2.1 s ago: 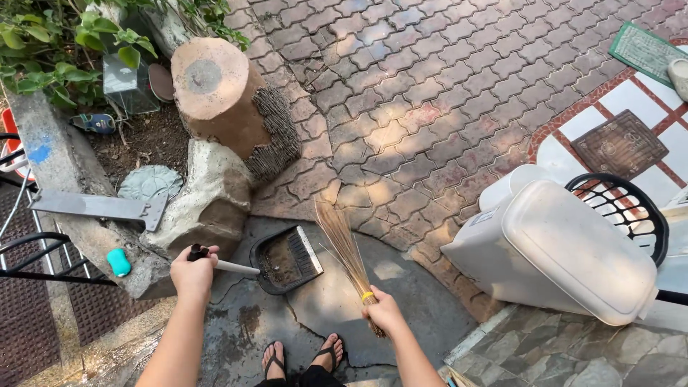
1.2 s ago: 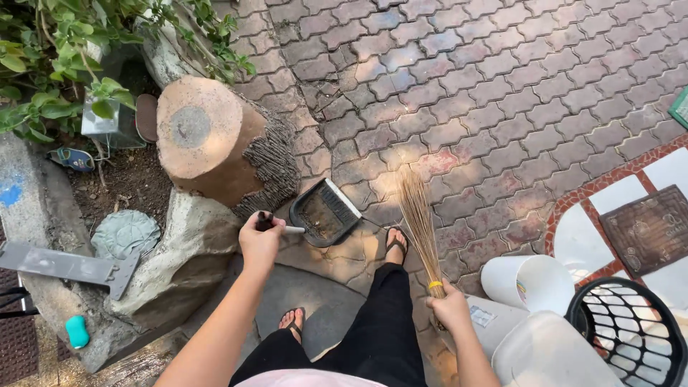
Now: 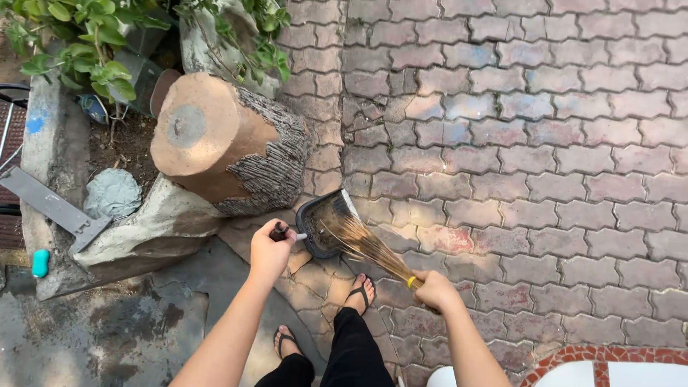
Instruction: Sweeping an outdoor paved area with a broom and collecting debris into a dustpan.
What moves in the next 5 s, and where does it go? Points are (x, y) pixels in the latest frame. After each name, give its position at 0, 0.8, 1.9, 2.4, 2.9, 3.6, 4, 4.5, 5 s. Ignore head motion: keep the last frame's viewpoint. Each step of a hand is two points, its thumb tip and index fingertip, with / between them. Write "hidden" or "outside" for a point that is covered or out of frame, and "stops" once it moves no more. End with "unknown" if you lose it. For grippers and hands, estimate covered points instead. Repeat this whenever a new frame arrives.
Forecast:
black dustpan with long gray handle: (328, 224) (313, 227) hidden hidden (394, 209) outside outside outside outside
stick broom with yellow band: (387, 260) (396, 204) (325, 321) (328, 316) (484, 276) outside outside outside outside
left hand: (292, 236)/(290, 235) (281, 264)/(278, 263) unknown
right hand: (418, 301)/(413, 277) (420, 243)/(413, 227) (352, 365)/(351, 338) (348, 371)/(355, 346) (484, 322)/(481, 313) outside outside outside outside

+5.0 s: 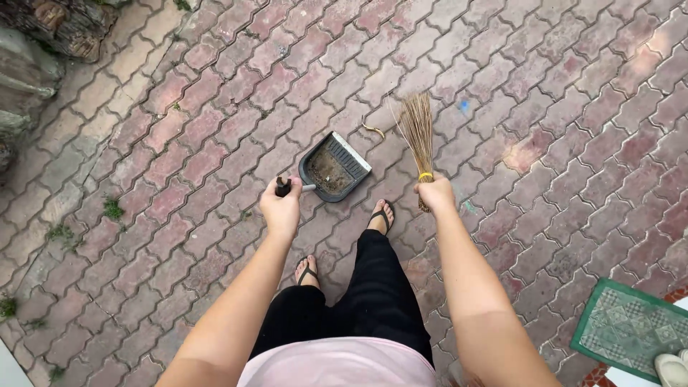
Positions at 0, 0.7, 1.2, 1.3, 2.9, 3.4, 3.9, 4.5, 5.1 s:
black dustpan with long gray handle: (334, 168) (361, 114) outside outside hidden hidden hidden outside outside
stick broom with yellow band: (421, 151) (418, 157) (448, 48) (456, 5) outside outside outside outside outside
curled yellow dry leaf: (374, 130) (365, 133) (381, 24) outside hidden hidden hidden outside outside
left hand: (295, 178)/(293, 181) (294, 125)/(294, 127) (266, 6)/(261, 16) outside unknown
right hand: (414, 190)/(431, 173) (436, 199)/(443, 185) (461, 92)/(470, 78) (462, 57)/(473, 46) outside outside outside outside outside

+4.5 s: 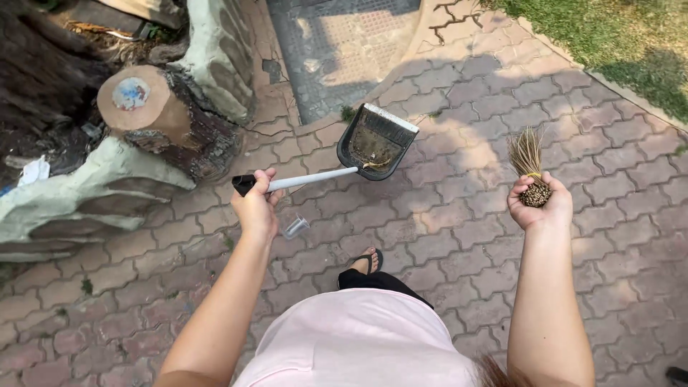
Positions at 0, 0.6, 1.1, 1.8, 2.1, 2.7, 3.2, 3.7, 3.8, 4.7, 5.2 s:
black dustpan with long gray handle: (376, 141) (224, 262) (245, 281) (249, 273) (240, 285) (151, 339) (117, 356) (111, 350) (113, 350) (77, 339) outside
stick broom with yellow band: (529, 168) (349, 190) (312, 198) (299, 211) (299, 242) (189, 256) (172, 267) (173, 264) (182, 277) (36, 263) outside
curled yellow dry leaf: (377, 163) (236, 278) (251, 301) (263, 286) (257, 298) (173, 350) (135, 366) (127, 360) (129, 358) (101, 342) outside
clear plastic cup: (296, 228) (296, 228) (296, 228) (299, 263) (295, 268) (235, 297) (236, 323) (234, 322) (234, 322) (185, 315) (9, 341)
left hand: (259, 173)/(261, 174) (139, 355)/(143, 365) (197, 345)/(200, 344) (235, 318)/(235, 321) (226, 354)/(228, 357) outside outside outside outside outside outside
right hand: (544, 176)/(535, 172) (363, 198)/(365, 203) (332, 225)/(333, 209) (323, 232)/(323, 215) (321, 249)/(321, 241) (220, 257)/(214, 238) (199, 266)/(194, 256) (194, 263)/(195, 254) (195, 265)/(198, 258) (64, 246)/(71, 237) outside

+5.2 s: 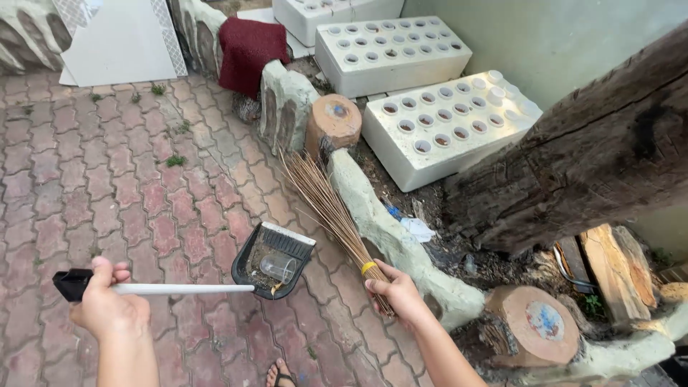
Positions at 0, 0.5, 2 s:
black dustpan with long gray handle: (272, 260) (206, 101) outside
stick broom with yellow band: (344, 234) (305, 136) outside
curled yellow dry leaf: (275, 288) (211, 123) outside
clear plastic cup: (277, 268) (211, 108) outside
left hand: (101, 263)/(96, 269) (68, 79)/(63, 81) outside
right hand: (372, 284)/(374, 261) (319, 166)/(324, 158) outside

